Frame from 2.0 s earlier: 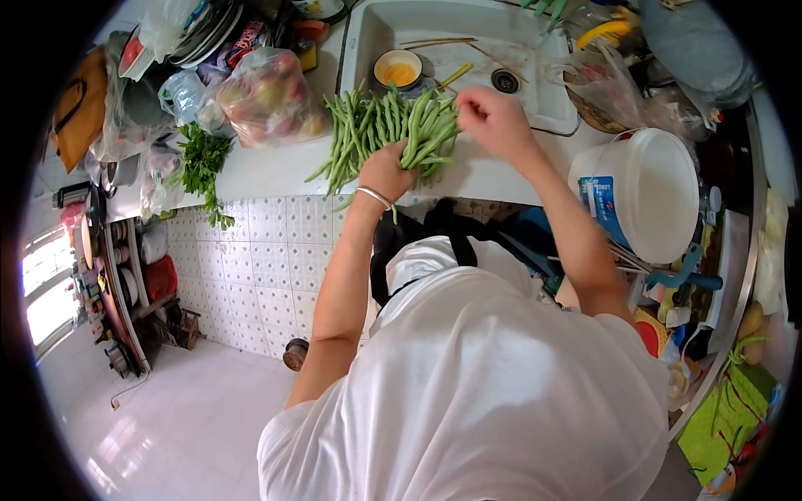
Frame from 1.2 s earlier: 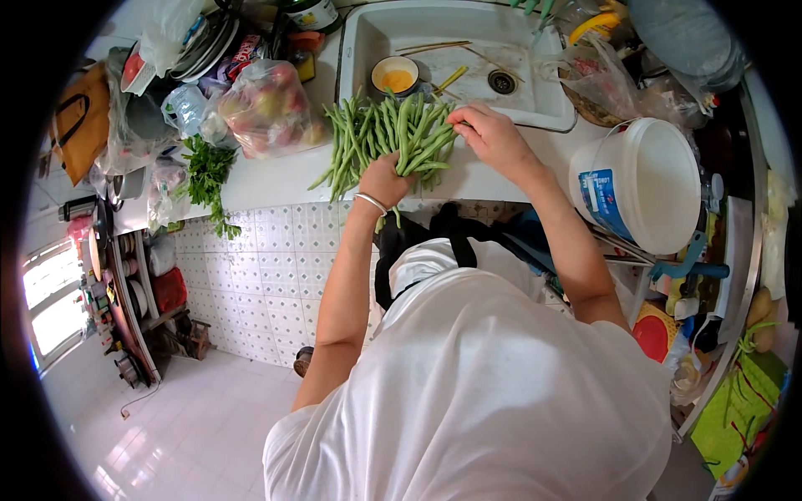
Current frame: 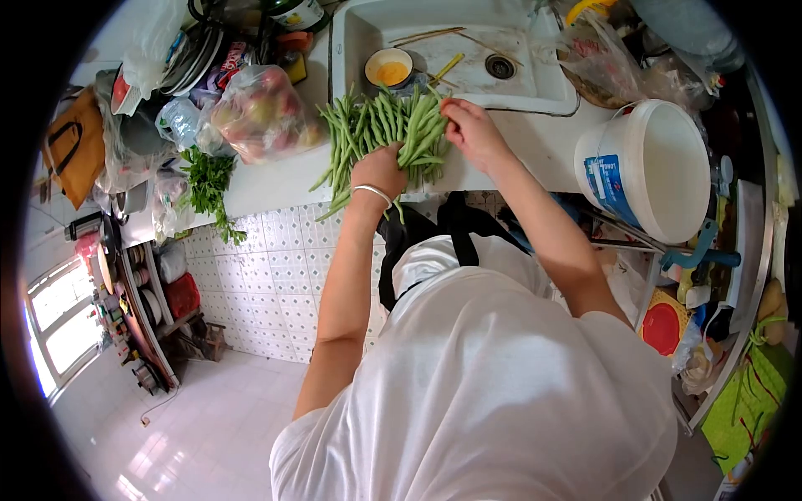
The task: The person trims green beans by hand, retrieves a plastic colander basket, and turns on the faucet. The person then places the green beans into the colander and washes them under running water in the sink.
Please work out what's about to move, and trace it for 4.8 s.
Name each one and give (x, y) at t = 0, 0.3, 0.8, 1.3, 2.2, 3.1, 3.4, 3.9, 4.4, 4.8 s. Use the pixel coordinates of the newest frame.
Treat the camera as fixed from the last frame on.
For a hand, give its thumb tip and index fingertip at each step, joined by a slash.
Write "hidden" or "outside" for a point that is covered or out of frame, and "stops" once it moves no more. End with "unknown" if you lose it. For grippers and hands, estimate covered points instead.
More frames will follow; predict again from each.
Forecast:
handful of green beans: (414, 138) (416, 141) (418, 138) (403, 141) (392, 145) (419, 122) (417, 115) (421, 115) (405, 125) (410, 133)
left hand: (403, 169)/(399, 148) (394, 171)/(396, 150) (400, 165)/(401, 145) (413, 167)/(402, 157) (385, 177)/(379, 156) (419, 151)/(410, 137) (418, 146)/(414, 143) (428, 138)/(417, 128) (431, 143)/(431, 136) (430, 151)/(428, 132)
right hand: (442, 115)/(437, 114) (466, 101)/(460, 102) (454, 103)/(451, 97) (458, 106)/(451, 107) (436, 127)/(435, 125) (442, 123)/(442, 118) (463, 99)/(460, 105) (470, 122)/(463, 118) (484, 89)/(479, 87) (447, 102)/(443, 99)

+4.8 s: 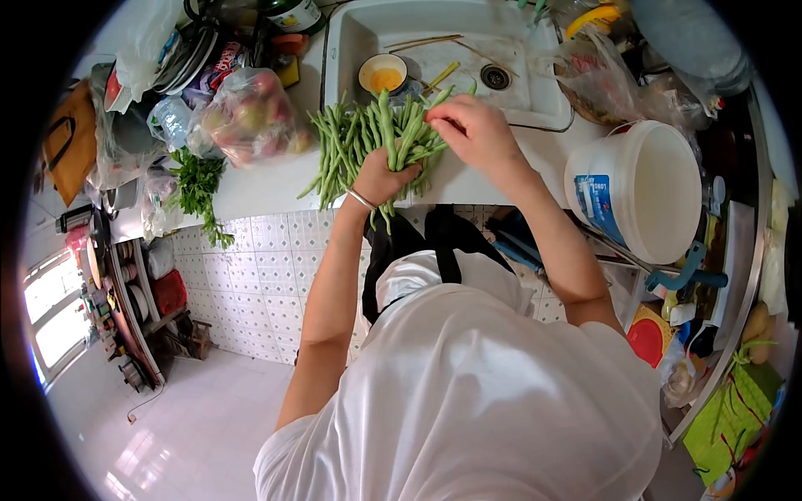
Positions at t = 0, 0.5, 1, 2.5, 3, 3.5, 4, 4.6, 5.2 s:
handful of green beans: (400, 148) (398, 151) (403, 151) (383, 183) (408, 205) (461, 234) (408, 125) (422, 126) (423, 146)
left hand: (419, 167)/(417, 148) (412, 176)/(411, 155) (411, 175)/(408, 160) (400, 204)/(403, 188) (405, 223)/(408, 209) (448, 238)/(453, 229) (420, 146)/(408, 128) (448, 150)/(413, 105) (313, 259)/(306, 252)
right hand: (438, 121)/(434, 117) (420, 153)/(421, 153) (421, 152)/(425, 148) (468, 134)/(460, 133) (470, 183)/(467, 180) (506, 228)/(503, 230) (542, 238)/(553, 228) (505, 184)/(501, 180) (474, 192)/(474, 173)

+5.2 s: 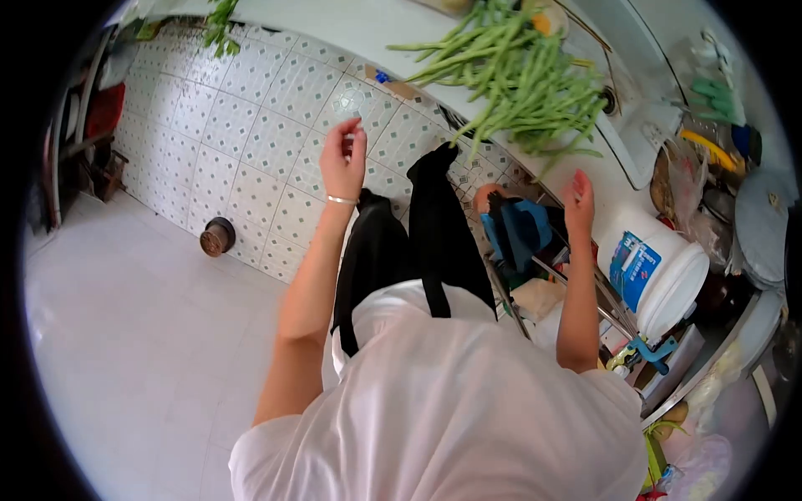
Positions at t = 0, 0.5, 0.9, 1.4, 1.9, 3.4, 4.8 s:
single green bean: hidden hidden (438, 105) (386, 154) (570, 86) hidden hidden
left hand: (365, 135)/(360, 120) (314, 226)/(313, 219) (328, 226)/(326, 221) (322, 211)/(320, 205) (271, 141)/(268, 128) unknown
right hand: (568, 187)/(577, 172) (449, 199)/(447, 196) (435, 120)/(439, 115) (389, 167)/(390, 161) (554, 101)/(567, 103) unknown

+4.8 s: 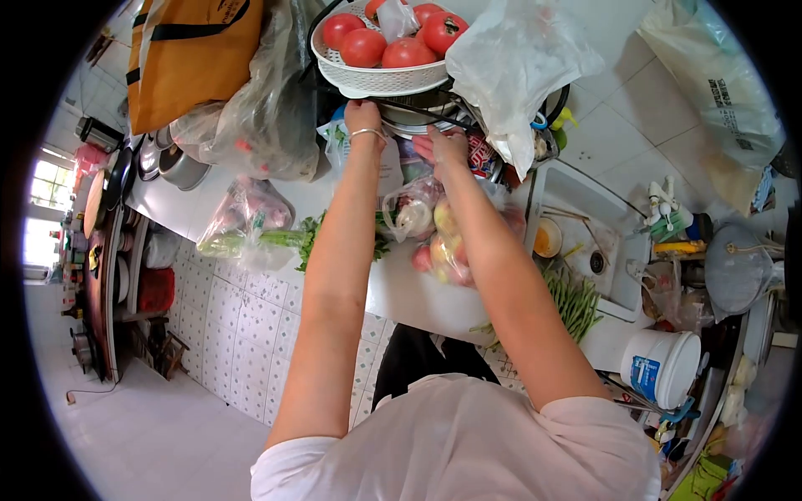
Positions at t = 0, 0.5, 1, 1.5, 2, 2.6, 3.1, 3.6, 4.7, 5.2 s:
beige plastic colander: (428, 104) (428, 104) (428, 104) (428, 104) (440, 124) (443, 141) (400, 160) (411, 152) (349, 188) (339, 269)
stack of plates and metal dishes: (416, 123) (422, 122) (425, 122) (426, 121) (437, 146) (441, 163) (421, 185) (420, 190) (434, 165) (426, 123)
left hand: (368, 95)/(368, 87) (382, 97)/(377, 95) (392, 114)/(378, 105) (405, 124)/(394, 118) (381, 134)/(363, 123) (396, 142)/(376, 128) (341, 171)/(329, 156) (357, 172)/(358, 180) (289, 206)/(302, 203) (298, 309)/(309, 298)
right hand: (427, 127)/(438, 129) (446, 110)/(440, 119) (460, 130)/(453, 130) (454, 132)/(448, 132) (450, 180)/(460, 171) (437, 196)/(450, 195) (438, 215)/(444, 206) (439, 214)/(447, 203) (443, 207)/(450, 197) (442, 132)/(452, 128)

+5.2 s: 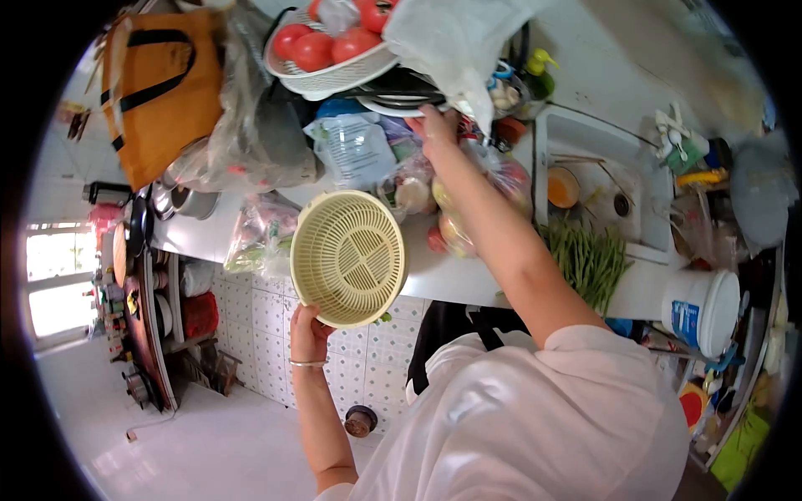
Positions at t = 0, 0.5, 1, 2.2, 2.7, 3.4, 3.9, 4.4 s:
beige plastic colander: (348, 259) (557, 233) (638, 199) (654, 283) stops
stack of plates and metal dishes: (403, 100) (417, 91) (430, 81) stops
small bowl with orange residue: (563, 187) (563, 187) (563, 187) (562, 186) (551, 163) (553, 152) stops
pair of wooden chopsticks: (578, 159) (578, 159) (578, 159) (578, 159) (578, 159) (609, 180) (584, 128) (594, 128)
single wooden chopstick: (619, 184) (619, 184) (619, 184) (619, 184) (619, 184) (619, 184) (580, 148) hidden
yellow-handled scrub brush: hidden (596, 200) (596, 200) (596, 200) (596, 200) (589, 200) (591, 199) (642, 139)
left hand: (312, 304)/(322, 292) (504, 249)/(496, 250) (696, 165)/(697, 144) (587, 212)/(581, 214) (574, 198)/(564, 192) (577, 224)/(571, 215) (576, 212)/(573, 195) (612, 148)/(614, 128)
right hand: (417, 105)/(428, 99) (622, 228)/(603, 222) (651, 212)/(652, 209) (620, 134)/(621, 140) (585, 183)/(581, 179) (615, 194)/(615, 193) (567, 133)/(569, 131) (569, 144)/(565, 137)

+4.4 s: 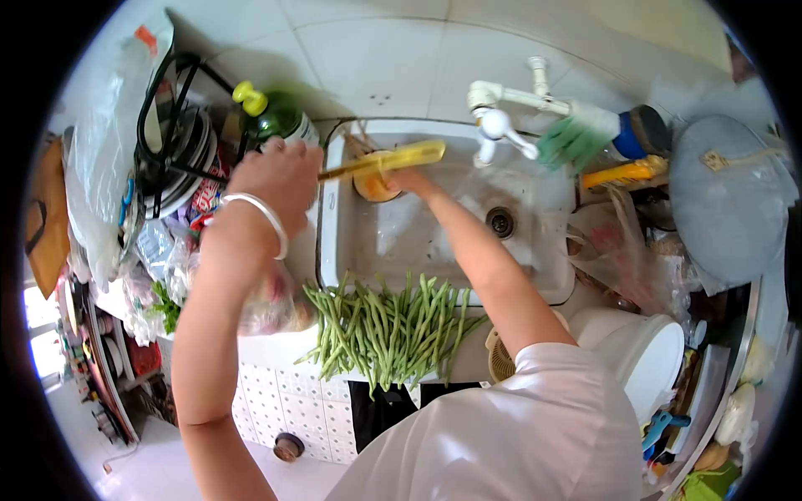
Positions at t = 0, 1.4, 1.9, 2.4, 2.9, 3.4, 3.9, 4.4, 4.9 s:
yellow-handled scrub brush: (382, 160) (557, 83) stops
left hand: (295, 209)/(304, 169) (401, 171)/(415, 178) (434, 169)/(447, 163) (441, 150)/(448, 155) (470, 174)/(467, 178) (470, 165)/(471, 172) (467, 169)/(483, 173) (442, 157)/(449, 157) (471, 156)/(469, 165)
right hand: (380, 168)/(383, 158) (428, 151)/(432, 162) (417, 162)/(409, 155) (444, 172)/(441, 163) (435, 177)/(436, 178) (415, 170)/(413, 169) (414, 173)/(419, 176) (451, 161)/(446, 158) (533, 251)/(525, 223)

